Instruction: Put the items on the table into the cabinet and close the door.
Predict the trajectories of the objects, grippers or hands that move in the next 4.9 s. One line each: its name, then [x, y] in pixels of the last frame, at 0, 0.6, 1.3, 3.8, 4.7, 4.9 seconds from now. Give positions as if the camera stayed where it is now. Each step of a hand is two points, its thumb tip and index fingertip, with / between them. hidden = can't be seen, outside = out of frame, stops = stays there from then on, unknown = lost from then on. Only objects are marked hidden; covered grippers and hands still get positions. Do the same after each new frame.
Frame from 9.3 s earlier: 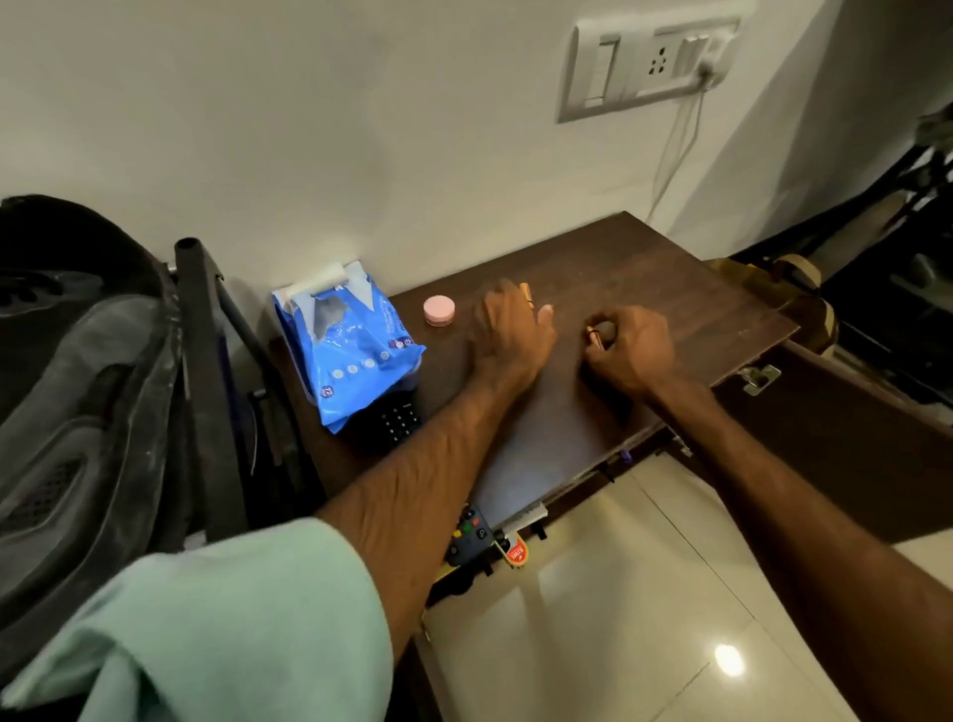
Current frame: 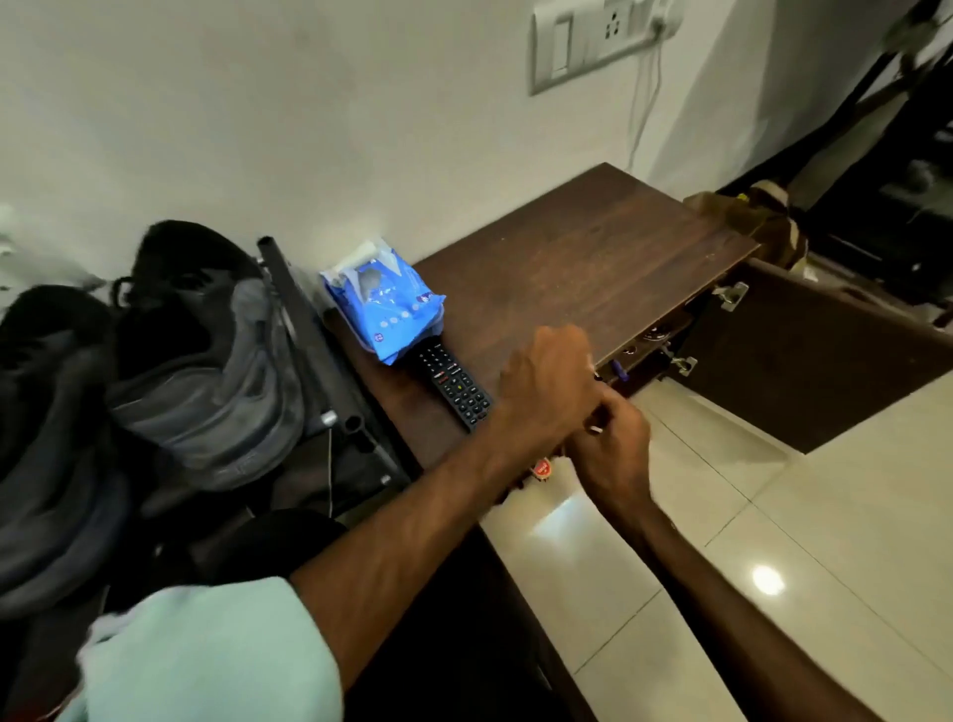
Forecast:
black remote control: [453, 383] [524, 379] [607, 375] hidden hidden hidden
left hand: [573, 360]/[577, 373] [488, 359]/[491, 359] [618, 376]/[609, 377] unknown
right hand: [553, 412]/[559, 392] [470, 426]/[492, 407] [643, 439]/[637, 419] unknown

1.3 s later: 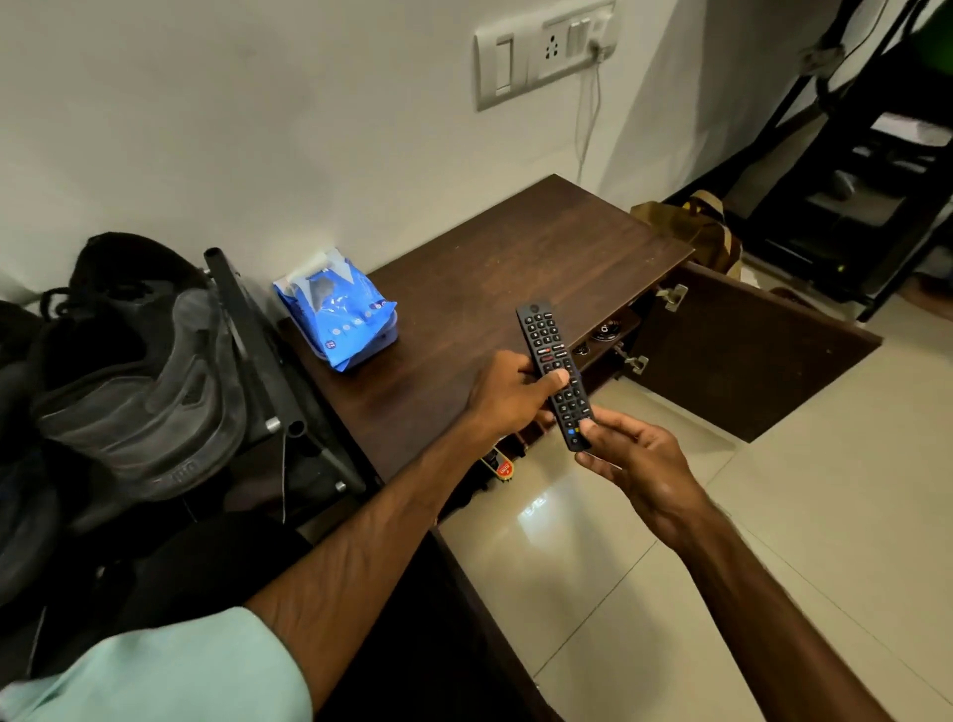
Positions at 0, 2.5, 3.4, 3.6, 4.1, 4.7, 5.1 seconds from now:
dark brown cabinet door: [752, 350] [752, 350] [752, 350] [745, 359] [732, 375] [654, 345] [628, 337]

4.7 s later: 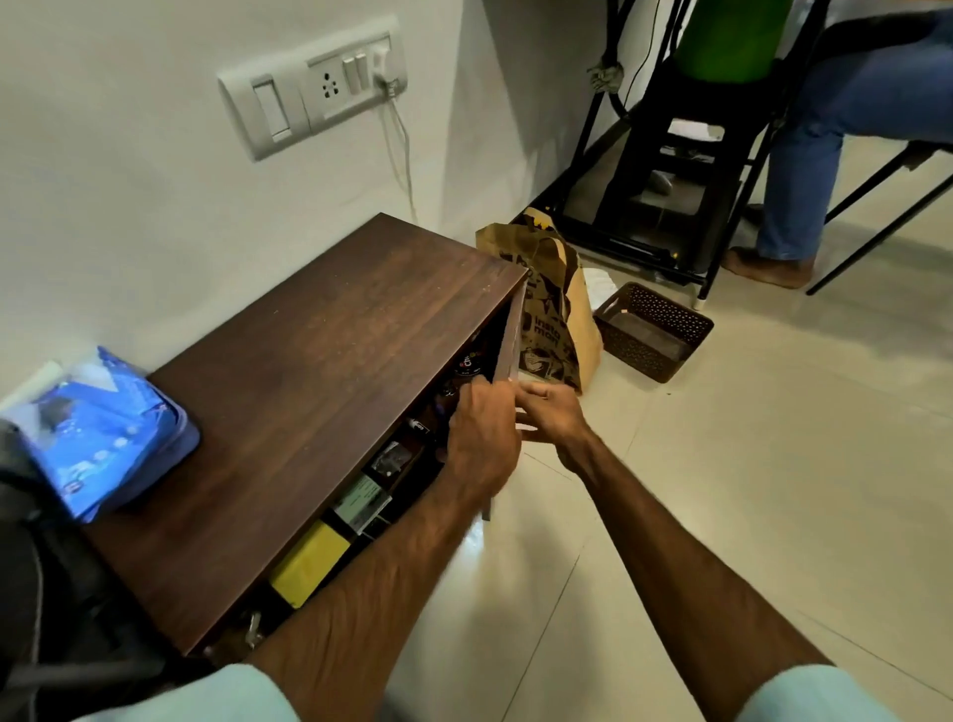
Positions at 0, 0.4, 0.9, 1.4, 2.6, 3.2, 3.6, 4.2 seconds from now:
dark brown cabinet door: [506, 372] [478, 371] [465, 392] stops
dark brown cabinet door with metal lock: [319, 702] [319, 702] [319, 702] outside [414, 587] [420, 557] [399, 530] [386, 511]
left hand: [516, 413]/[513, 386] [447, 444]/[453, 408] [382, 481]/[386, 469] [268, 600]/[294, 593] [333, 586]/[335, 550] [344, 548]/[345, 532] [319, 533]/[313, 486] [305, 501]/[287, 464]
right hand: [505, 388]/[501, 395] [442, 423]/[437, 394] [372, 534]/[362, 523] outside [392, 569]/[382, 545] [461, 557]/[471, 559] [439, 497]/[437, 505] [400, 460]/[408, 474]

